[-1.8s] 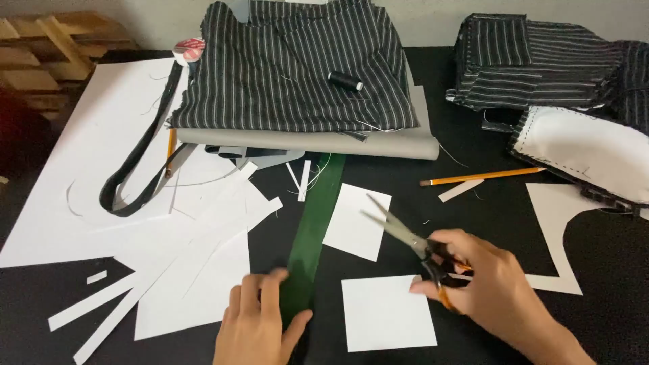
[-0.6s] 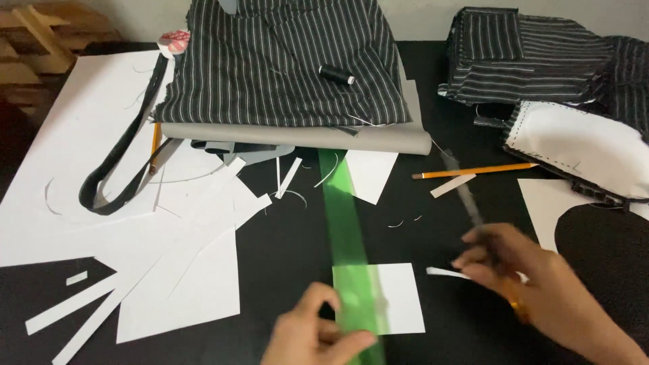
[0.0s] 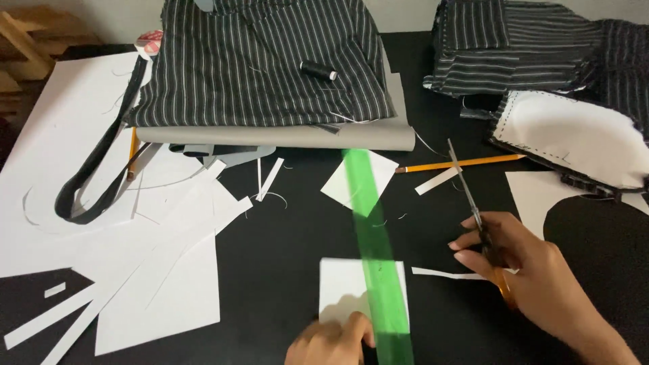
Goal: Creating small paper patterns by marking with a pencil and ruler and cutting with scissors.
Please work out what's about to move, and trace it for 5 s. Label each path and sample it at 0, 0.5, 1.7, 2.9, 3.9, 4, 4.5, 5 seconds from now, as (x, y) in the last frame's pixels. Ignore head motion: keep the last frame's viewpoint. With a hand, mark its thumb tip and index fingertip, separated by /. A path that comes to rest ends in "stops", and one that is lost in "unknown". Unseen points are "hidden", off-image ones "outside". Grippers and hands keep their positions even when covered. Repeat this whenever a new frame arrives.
orange-handled scissors: (480, 223) (441, 253) (425, 221) (545, 199) (557, 202) stops
larger white paper square: (362, 296) (369, 296) (379, 299) stops
long orange pencil: (460, 163) (460, 163) (460, 163) (460, 163) (548, 180) (579, 201) (512, 251) (521, 255)
L-shaped white paper offcut: (530, 221) (530, 221) (530, 221) (530, 221) (530, 221) (530, 221) (557, 227) (574, 241)
left hand: (341, 348)/(360, 347) (363, 354)/(366, 300) (388, 352)/(396, 263) (374, 304)/(396, 261) (382, 307)/(395, 263) (372, 294)/(397, 265) (397, 328)/(398, 263) (397, 330)/(396, 265)
right hand: (464, 258)/(465, 229) (430, 289)/(430, 249) (411, 274)/(428, 211) (539, 225)/(550, 200) (516, 167)/(528, 162) (535, 166)/(551, 181) (487, 242)/(480, 200) (469, 239)/(440, 232)

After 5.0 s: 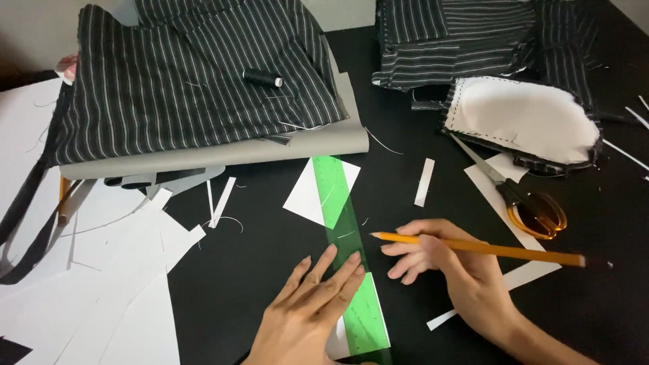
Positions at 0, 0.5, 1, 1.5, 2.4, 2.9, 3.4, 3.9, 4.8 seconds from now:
larger white paper square: (350, 316) (350, 316) (350, 316) (350, 316) (350, 316) (350, 316) (350, 316) (350, 316) (309, 335)
long orange pencil: (479, 248) (464, 234) (481, 270) (476, 314) (462, 242) (462, 247) (474, 244) (412, 228) (412, 228)
left hand: (368, 343)/(362, 273) (378, 351)/(361, 273) outside/(363, 269) outside/(363, 269) outside/(362, 269) outside/(364, 269) (385, 361)/(362, 270) (336, 351)/(317, 269) (303, 352)/(278, 295)
right hand: (429, 236)/(401, 232) (395, 261)/(393, 281) (407, 270)/(395, 272) (402, 281)/(392, 280) (393, 264)/(383, 269) (389, 268)/(378, 270) (438, 290)/(424, 311) (470, 218)/(482, 192) (524, 202)/(518, 187)

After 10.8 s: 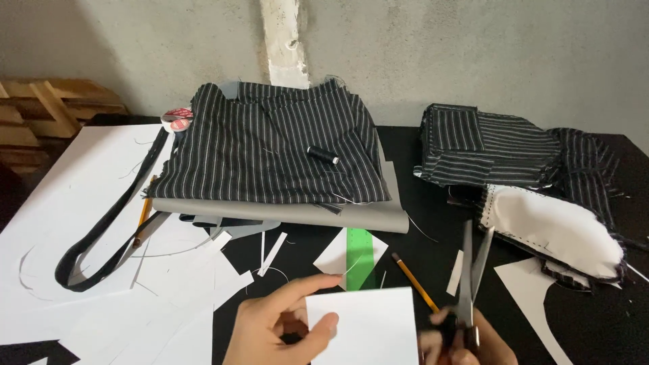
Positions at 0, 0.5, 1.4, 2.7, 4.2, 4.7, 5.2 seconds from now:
orange-handled scissors: (465, 309) (474, 314) (465, 310) (436, 317) (434, 293) stops
green transparent ruler: (361, 274) (361, 274) (361, 274) (361, 274) (361, 274) (360, 304) (359, 329)
larger white paper square: (362, 331) (396, 328) (343, 278) (351, 316) (313, 336) (336, 350) (336, 350)
left hand: (335, 321)/(340, 282) (385, 363)/(357, 278) (324, 294)/(330, 285) (327, 300)/(336, 280) outside/(327, 353) outside/(336, 363) (294, 338)/(304, 299)
right hand: (448, 341)/(433, 315) (421, 353)/(435, 319) (432, 339)/(432, 311) (423, 359)/(420, 331) unknown

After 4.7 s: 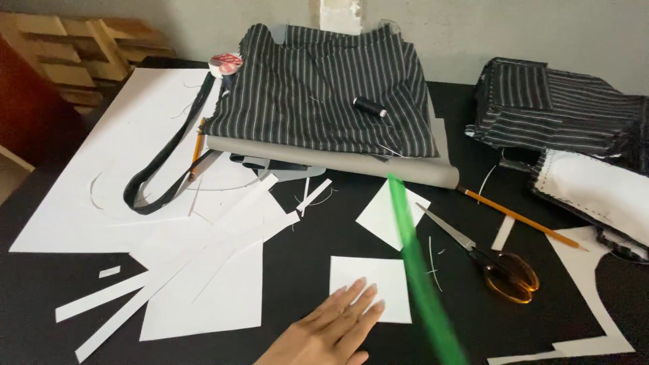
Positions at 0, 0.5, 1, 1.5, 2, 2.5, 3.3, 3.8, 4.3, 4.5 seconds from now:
green transparent ruler: (413, 275) (405, 276) (405, 276) (397, 273) stops
long orange pencil: (522, 219) (522, 219) (562, 199) (463, 299) (461, 297) (464, 299) (544, 273) (533, 277) (519, 263) (519, 264)
left hand: (371, 351)/(380, 303) (346, 272)/(357, 240) (412, 339)/(416, 243) (406, 349)/(405, 274) (409, 352)/(400, 286) (408, 354)/(408, 271) (408, 357)/(404, 281) stops

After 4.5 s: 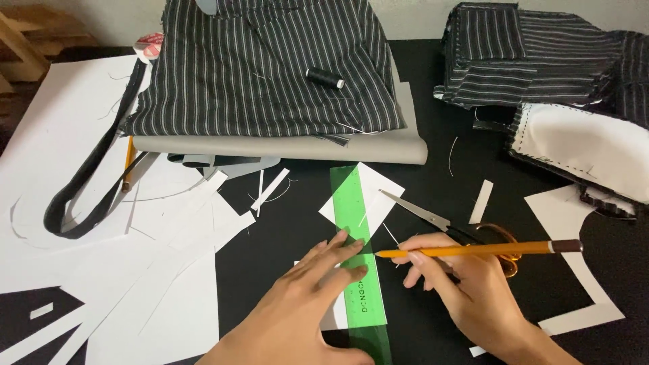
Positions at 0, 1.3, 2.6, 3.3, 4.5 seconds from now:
orange-handled scissors: (453, 230) (459, 232) (439, 256) stops
larger white paper square: (341, 292) (319, 307) (338, 233) (346, 242) (345, 245)
long orange pencil: (480, 249) (530, 201) stops
left hand: (374, 360)/(367, 274) (304, 301)/(290, 282) (317, 231)/(314, 198) (328, 241)/(324, 204) (326, 243)/(320, 207)
right hand: (415, 257)/(400, 251) (476, 252)/(477, 228) (448, 311)/(444, 282) (444, 315)/(443, 286) (444, 298)/(443, 287)

